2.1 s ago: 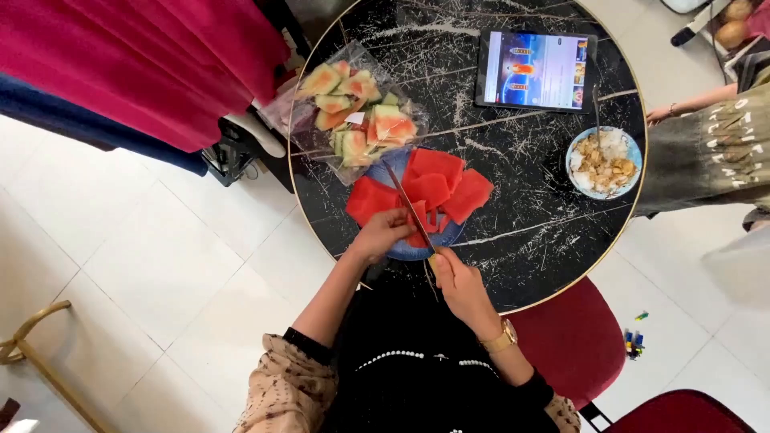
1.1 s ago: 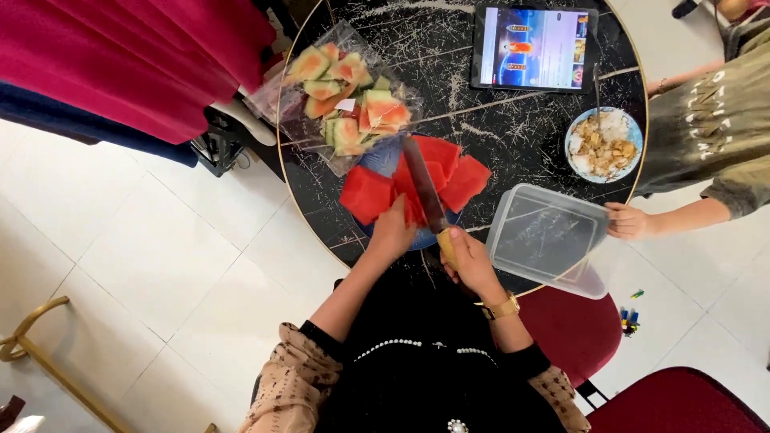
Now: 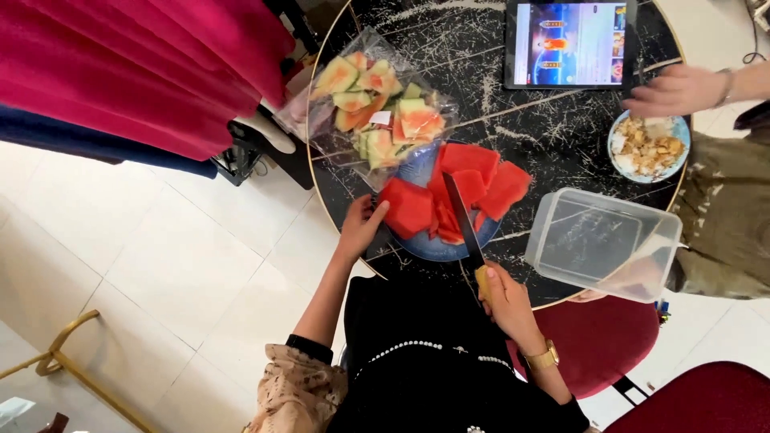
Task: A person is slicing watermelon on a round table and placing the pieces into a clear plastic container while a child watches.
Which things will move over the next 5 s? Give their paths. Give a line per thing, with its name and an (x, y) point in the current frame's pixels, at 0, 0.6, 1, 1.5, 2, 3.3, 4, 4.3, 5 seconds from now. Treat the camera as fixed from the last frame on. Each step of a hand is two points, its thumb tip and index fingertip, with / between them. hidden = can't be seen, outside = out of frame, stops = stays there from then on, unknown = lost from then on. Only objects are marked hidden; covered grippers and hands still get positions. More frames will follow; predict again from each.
knife with yellow handle: (468, 235) (430, 230) (426, 229) (425, 228) (417, 220) (421, 228) (446, 220) (451, 226) (566, 281)
large seeded watermelon slice: (403, 207) (396, 204) (397, 203) (398, 201) (399, 202) (403, 199) (385, 207) (379, 212) (496, 235)
left hand: (389, 202)/(370, 198) (406, 211)/(382, 191) (409, 211)/(383, 191) (413, 210)/(381, 189) (414, 213)/(382, 192) (432, 219)/(385, 193) (396, 214)/(383, 192) (375, 203)/(382, 195) (480, 234)/(489, 221)
right hand: (489, 269)/(478, 265) (448, 272)/(441, 264) (440, 274)/(429, 268) (435, 268)/(429, 272) (426, 250)/(421, 258) (423, 239)/(415, 259) (462, 244)/(443, 271) (470, 255)/(448, 281) (582, 327)/(568, 321)

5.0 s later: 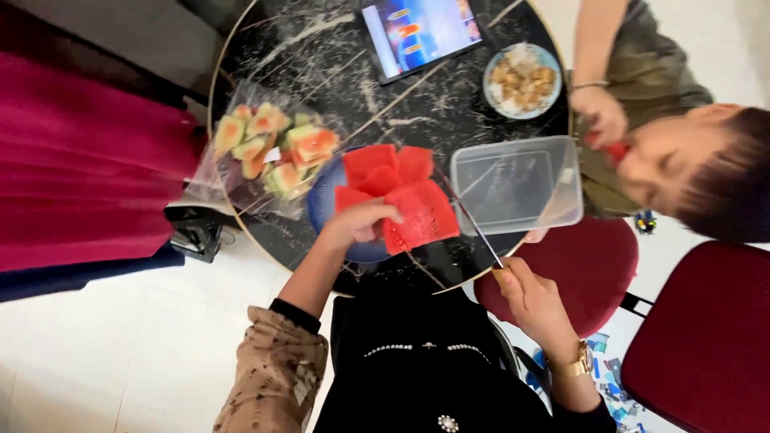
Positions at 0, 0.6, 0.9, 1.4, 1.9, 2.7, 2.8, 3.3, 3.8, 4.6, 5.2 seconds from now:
knife with yellow handle: (479, 233) (531, 218) (536, 212) (540, 210) (562, 193) (563, 194) (557, 201) (539, 206) (531, 200) (557, 187) (537, 206)
large seeded watermelon slice: (421, 215) (485, 200) (487, 202) (503, 215) (492, 197) (497, 186) (499, 187) (496, 194) (502, 200) (500, 196) (509, 192)
left hand: (403, 221)/(411, 206) (489, 196)/(484, 192) (492, 198)/(485, 197) (505, 211)/(494, 206) (489, 193)/(485, 191) (492, 169)/(491, 171) (497, 169)/(493, 169) (491, 185)/(493, 175) (502, 190)/(501, 182) (500, 188)/(499, 178) (512, 184)/(512, 173)
right hand: (504, 270)/(497, 268) (567, 255)/(567, 249) (573, 250)/(573, 242) (559, 234)/(560, 236) (588, 210)/(571, 244) (594, 226)/(580, 251) (585, 235)/(573, 240) (569, 246)/(572, 243) (560, 233)/(559, 234) (588, 214)/(572, 240) (568, 241)/(563, 242)

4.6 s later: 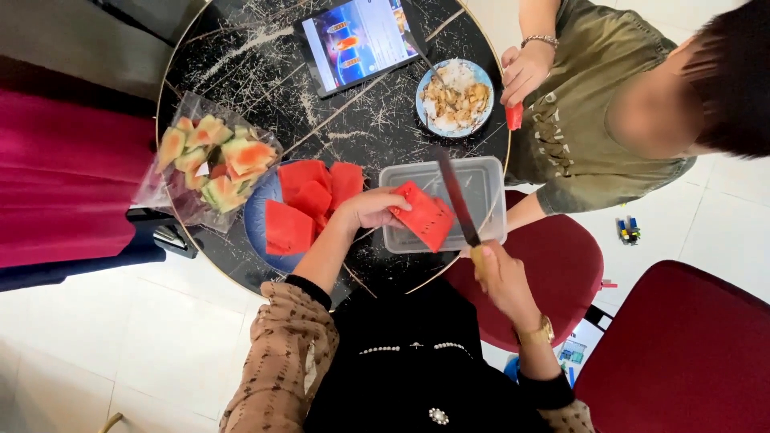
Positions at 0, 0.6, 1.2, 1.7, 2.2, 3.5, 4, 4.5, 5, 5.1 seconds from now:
knife with yellow handle: (462, 213) (444, 230) (442, 222) (462, 215) (443, 231) (448, 223) (442, 233) (440, 231) (447, 216) (458, 214)
large seeded watermelon slice: (421, 215) (423, 214) (432, 229) (423, 222) (425, 211) (420, 209) (424, 208) (433, 222) (422, 223) (414, 220)
left hand: (417, 208)/(424, 197) (423, 207)/(429, 194) (426, 224)/(433, 212) (419, 209)/(427, 200) (422, 205)/(424, 198) (413, 204)/(421, 191) (425, 200)/(425, 198) (431, 216)/(435, 207) (420, 212)/(430, 202) (421, 213)/(425, 200)
right hand: (486, 242)/(476, 266) (468, 268)/(470, 267) (461, 250)/(463, 256) (486, 239)/(472, 269) (468, 269)/(469, 268) (475, 253)/(469, 268) (462, 259)/(463, 266) (456, 253)/(459, 259) (472, 235)/(459, 274) (482, 232)/(465, 273)

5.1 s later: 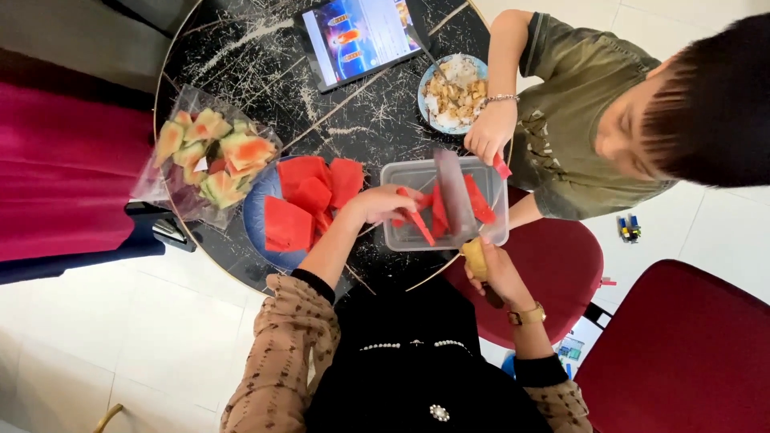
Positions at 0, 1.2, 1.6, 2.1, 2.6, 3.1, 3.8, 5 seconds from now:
knife with yellow handle: (461, 213) (416, 227) (431, 236) (414, 268) (341, 273) (343, 272) (354, 277) (449, 232)
thick watermelon slice: (286, 225) (285, 226) (281, 231) (294, 241) (293, 243) (290, 244) (311, 242) (414, 211)
left hand: (423, 211)/(427, 197) (298, 226)/(266, 197) (283, 230)/(278, 205) (301, 254)/(281, 219) (288, 242)/(276, 224) (290, 244)/(284, 232) (308, 240)/(306, 229) (422, 212)/(413, 193)
right hand: (485, 232)/(467, 272) (439, 255)/(436, 285) (446, 276)/(432, 289) (421, 313)/(403, 328) (354, 312)/(362, 329) (354, 311)/(364, 328) (362, 306)/(365, 311) (469, 269)/(466, 276)

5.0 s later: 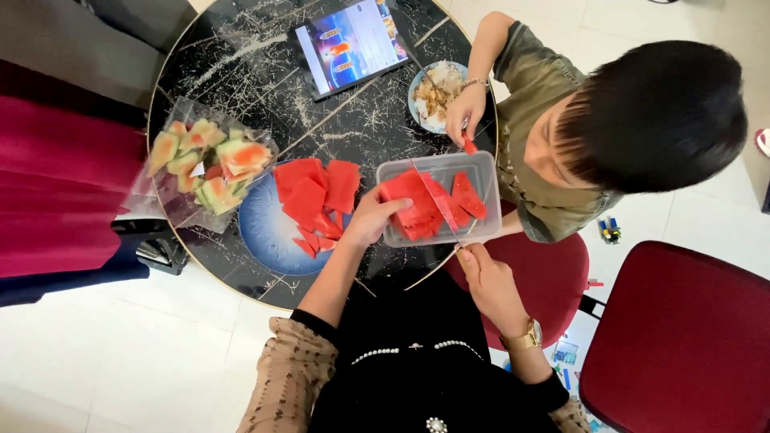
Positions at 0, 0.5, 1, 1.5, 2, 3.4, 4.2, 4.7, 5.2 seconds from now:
thick watermelon slice: (409, 198) (424, 215) (411, 197) (422, 217) (410, 199) (409, 199) (424, 215) (415, 216) (414, 205)
left hand: (416, 200)/(406, 184) (429, 215)/(419, 196) (419, 199)/(408, 184) (429, 217)/(417, 194) (424, 198)/(413, 184) (421, 202)/(417, 184) (433, 212)/(431, 197) (425, 207)/(425, 194) (423, 205)/(424, 185)
right hand: (465, 249)/(463, 259) (457, 222)/(456, 245) (469, 244)/(464, 258) (453, 228)/(452, 249) (469, 244)/(461, 258) (462, 247)/(457, 263) (451, 238)/(448, 254) (461, 224)/(454, 260) (461, 245)/(453, 262)

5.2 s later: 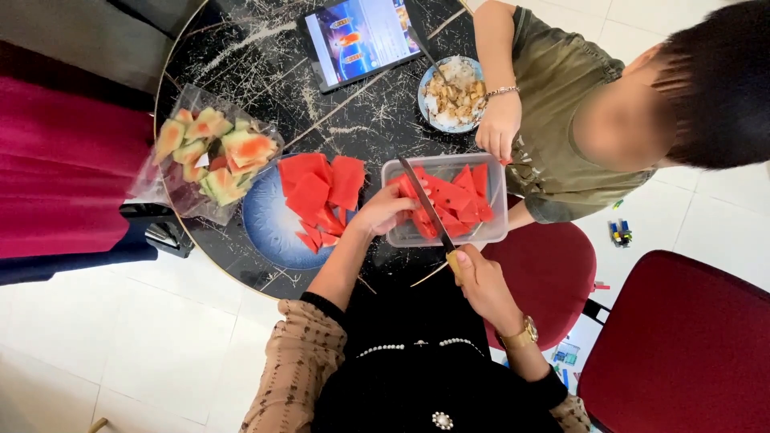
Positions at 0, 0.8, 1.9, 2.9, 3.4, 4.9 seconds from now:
knife with yellow handle: (434, 216) (430, 209) (436, 211) (468, 218) (441, 230) (303, 243)
rounded watermelon slice: (308, 195) (308, 195) (308, 195) (308, 195) (308, 195) (260, 223)
left hand: (426, 205)/(428, 184) (432, 213)/(434, 184) (434, 202)/(431, 181) (415, 193)/(395, 165) (281, 215)/(264, 204) (263, 216)/(265, 203)
right hand: (463, 250)/(454, 265) (449, 234)/(446, 261) (454, 241)/(456, 257) (498, 235)/(462, 258) (473, 248)/(450, 277) (314, 273)/(330, 277)

